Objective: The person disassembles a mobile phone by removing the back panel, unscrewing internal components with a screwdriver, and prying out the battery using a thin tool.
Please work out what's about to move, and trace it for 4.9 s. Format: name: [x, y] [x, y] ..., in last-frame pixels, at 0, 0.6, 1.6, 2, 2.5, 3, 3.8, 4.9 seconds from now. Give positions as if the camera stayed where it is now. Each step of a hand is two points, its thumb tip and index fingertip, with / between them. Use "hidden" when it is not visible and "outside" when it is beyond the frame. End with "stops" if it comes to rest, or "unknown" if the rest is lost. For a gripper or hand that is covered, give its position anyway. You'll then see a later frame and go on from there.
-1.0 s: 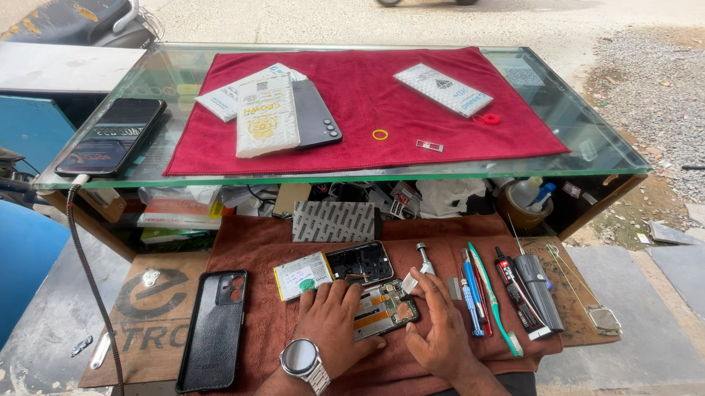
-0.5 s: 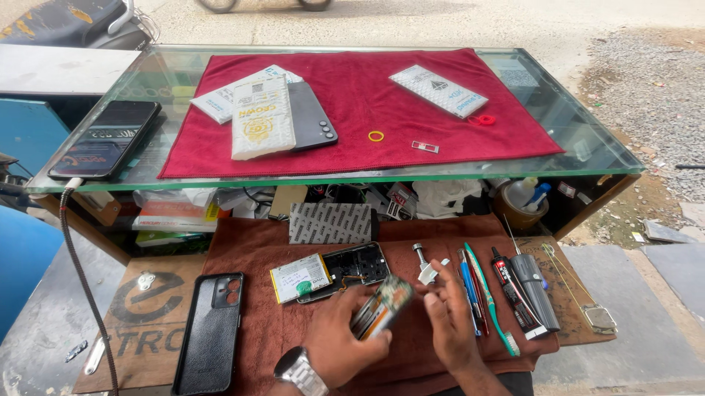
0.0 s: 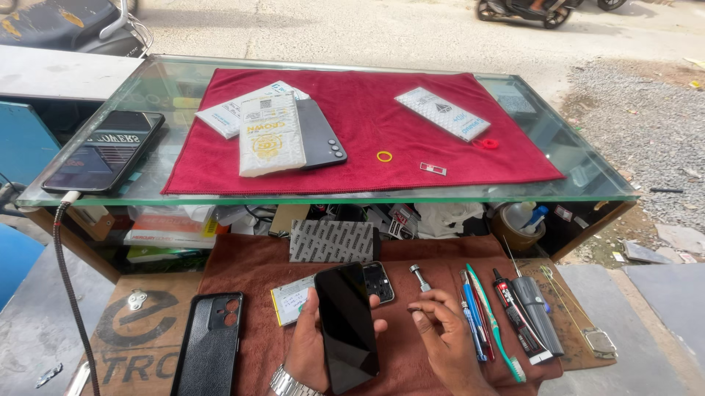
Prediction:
phone chassis with silver midframe: [347, 327] [352, 336] [355, 335] [356, 339] [355, 341] [351, 336] [351, 333] [353, 340]
phone display panel with silver back: [347, 327] [352, 336] [355, 335] [356, 339] [355, 341] [351, 336] [351, 333] [353, 340]
thin metal pry blade: [416, 312] [379, 273] [382, 274] [385, 278] [385, 278] [381, 277] [381, 274] [381, 281]
left hand: [306, 293]/[355, 284] [315, 292]/[371, 300] [320, 287]/[377, 302] [325, 288]/[382, 309] [325, 287]/[383, 310] [317, 281]/[372, 297] [316, 282]/[373, 296] [320, 284]/[377, 302]
right hand: [414, 313]/[409, 305] [387, 277]/[376, 272] [389, 273]/[376, 275] [395, 277]/[383, 279] [396, 280]/[384, 281] [387, 275]/[376, 274] [383, 277]/[376, 270] [391, 280]/[386, 278]

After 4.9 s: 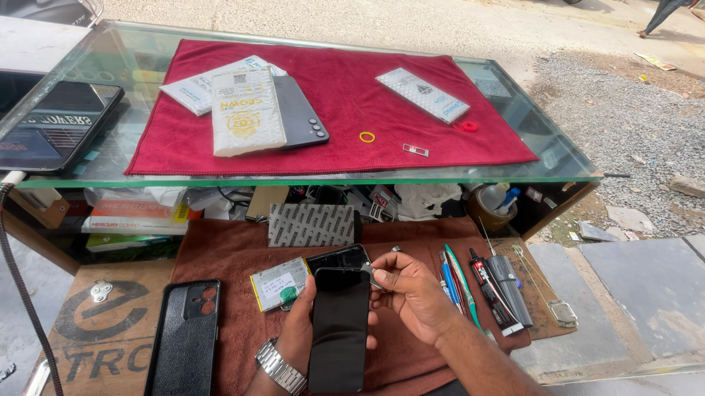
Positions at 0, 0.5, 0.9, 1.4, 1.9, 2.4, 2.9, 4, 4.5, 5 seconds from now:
phone chassis with silver midframe: [339, 330] [340, 337] [336, 324] [325, 300] [327, 307] [374, 293] [356, 299] [384, 286] [408, 311] [383, 309]
phone display panel with silver back: [339, 330] [339, 337] [335, 324] [290, 327] [280, 329] [321, 303] [326, 300] [323, 294] [383, 309] [358, 130]
thin metal pry blade: [368, 270] [374, 280] [365, 276] [321, 368] [372, 280] hidden hidden hidden hidden hidden
left hand: [305, 274]/[364, 290] [309, 275]/[364, 293] [297, 271]/[351, 281] [283, 272]/[340, 271] [276, 271]/[334, 262] [283, 270]/[329, 275] [320, 291]/[341, 271] [306, 283]/[346, 279] [378, 341]/[362, 286] [362, 183]/[341, 163]
right hand: [378, 268]/[373, 267] [375, 280]/[379, 276] [370, 277]/[368, 270] [330, 368]/[326, 362] [372, 298]/[362, 287] [393, 282]/[377, 282] [379, 286]/[360, 288] [405, 283]/[390, 276] [422, 303]/[410, 301] [399, 309]/[390, 300]

